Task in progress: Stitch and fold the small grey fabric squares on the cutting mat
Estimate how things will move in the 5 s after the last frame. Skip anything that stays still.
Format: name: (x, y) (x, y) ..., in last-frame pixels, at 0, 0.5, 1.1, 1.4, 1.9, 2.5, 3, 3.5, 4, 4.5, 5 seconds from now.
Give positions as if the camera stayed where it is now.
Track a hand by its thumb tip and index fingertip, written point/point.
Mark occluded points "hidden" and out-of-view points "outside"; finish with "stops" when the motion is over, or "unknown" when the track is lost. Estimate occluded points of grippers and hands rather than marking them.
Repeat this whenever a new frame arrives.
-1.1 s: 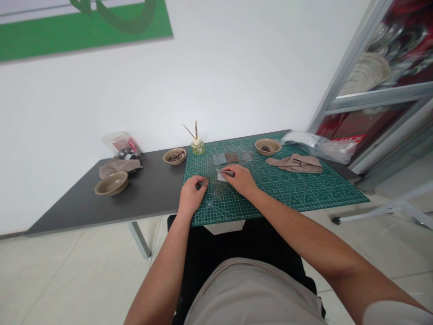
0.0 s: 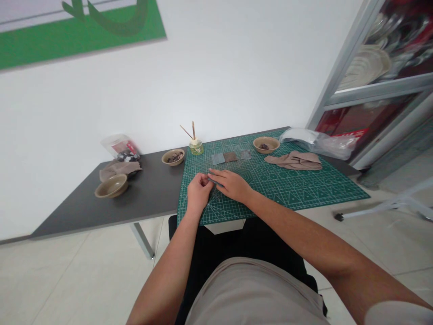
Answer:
left hand: (210, 181)/(208, 184) (210, 181)/(208, 185) (211, 180)/(209, 183) (211, 180)/(208, 186) (211, 181)/(208, 185) (211, 182)/(208, 187) (212, 181)/(208, 185) (212, 180)/(207, 184) (212, 180)/(208, 175) (212, 180)/(207, 184) (211, 179)/(207, 183)
right hand: (216, 185)/(205, 177) (218, 185)/(207, 180) (219, 184)/(207, 176) (218, 186)/(206, 180) (218, 186)/(207, 178) (217, 186)/(207, 178) (217, 184)/(209, 175) (218, 183)/(211, 174) (220, 179)/(214, 171) (218, 184)/(209, 177) (218, 184)/(209, 176)

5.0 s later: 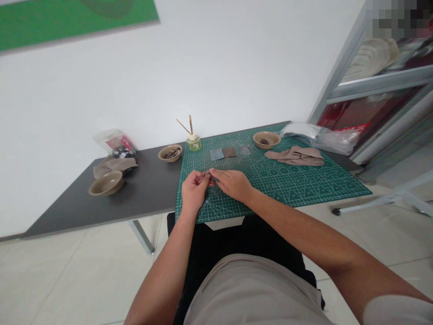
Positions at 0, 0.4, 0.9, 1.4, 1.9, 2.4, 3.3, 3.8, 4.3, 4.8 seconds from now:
small light grey fabric square: hidden hidden hidden (220, 170) (218, 174) (218, 178) stops
small dark slender tool: hidden hidden hidden (227, 169) (224, 173) stops
left hand: (210, 176)/(205, 179) (211, 177)/(204, 180) (210, 176)/(204, 180) (210, 176)/(203, 176) (209, 177)/(208, 170) (212, 177)/(211, 173) stops
right hand: (217, 181)/(207, 173) (216, 180)/(207, 172) (216, 180)/(207, 172) (222, 169)/(214, 165) (220, 174)/(213, 172) (218, 178)/(210, 175) (214, 177)/(211, 177) stops

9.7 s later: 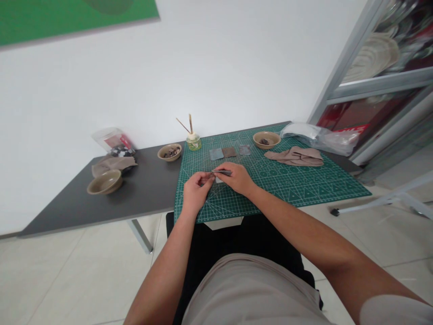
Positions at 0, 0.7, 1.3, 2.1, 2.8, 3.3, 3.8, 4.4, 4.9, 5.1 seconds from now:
left hand: (213, 178)/(212, 177) (206, 174)/(202, 170) (211, 179)/(208, 176) (206, 182)/(210, 179) (211, 184)/(213, 187) (215, 185)/(215, 178) (213, 185)/(215, 178) (217, 187)/(215, 178) stops
right hand: (215, 174)/(213, 173) (215, 175)/(213, 163) (210, 177)/(211, 174) (222, 170)/(222, 168) (218, 182)/(215, 182) (220, 182)/(220, 182) (221, 183)/(221, 183) (217, 181)/(219, 182) (218, 180)/(219, 180) (217, 185)/(217, 185)

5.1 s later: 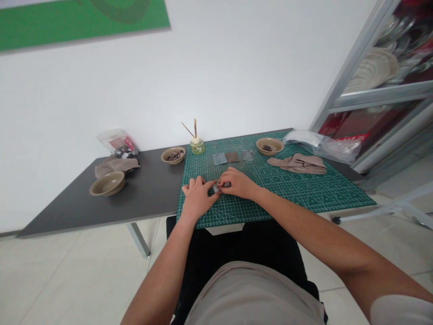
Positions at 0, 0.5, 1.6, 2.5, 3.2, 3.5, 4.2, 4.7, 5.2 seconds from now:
small dark slender tool: (226, 184) (225, 184) (226, 184) (231, 180) (232, 180) (231, 181) (231, 179) stops
left hand: (219, 192)/(216, 182) (220, 192)/(216, 183) (220, 191)/(216, 183) (220, 192)/(217, 182) (220, 191)/(217, 182) (220, 192)/(217, 182) (220, 192)/(217, 183) (218, 194)/(222, 191) (216, 194)/(219, 194)
right hand: (220, 190)/(220, 190) (219, 188)/(219, 188) (221, 190)/(221, 190) (226, 185)/(226, 186) (227, 185)/(228, 184) (226, 186)/(226, 186) (225, 183)/(226, 184) (224, 181)/(225, 182) (226, 180)/(226, 181)

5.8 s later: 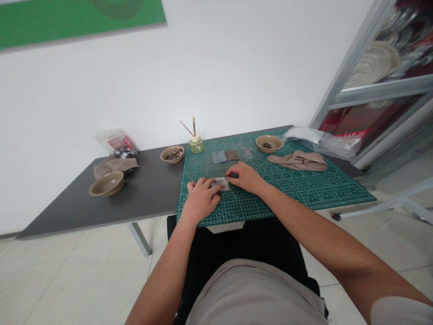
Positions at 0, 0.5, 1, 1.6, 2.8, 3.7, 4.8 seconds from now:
small dark slender tool: (233, 175) (232, 178) (229, 187) (227, 185) (226, 179) (225, 183) (224, 188)
left hand: (216, 193)/(224, 187) (216, 192)/(218, 187) (215, 190)/(216, 188) (214, 191)/(216, 189) (213, 191)/(214, 192) stops
right hand: (226, 178)/(226, 179) (225, 182)/(224, 182) (224, 193)/(221, 192) (221, 191)/(222, 192) (221, 183)/(222, 184) (220, 187)/(221, 188) (219, 192)/(221, 194)

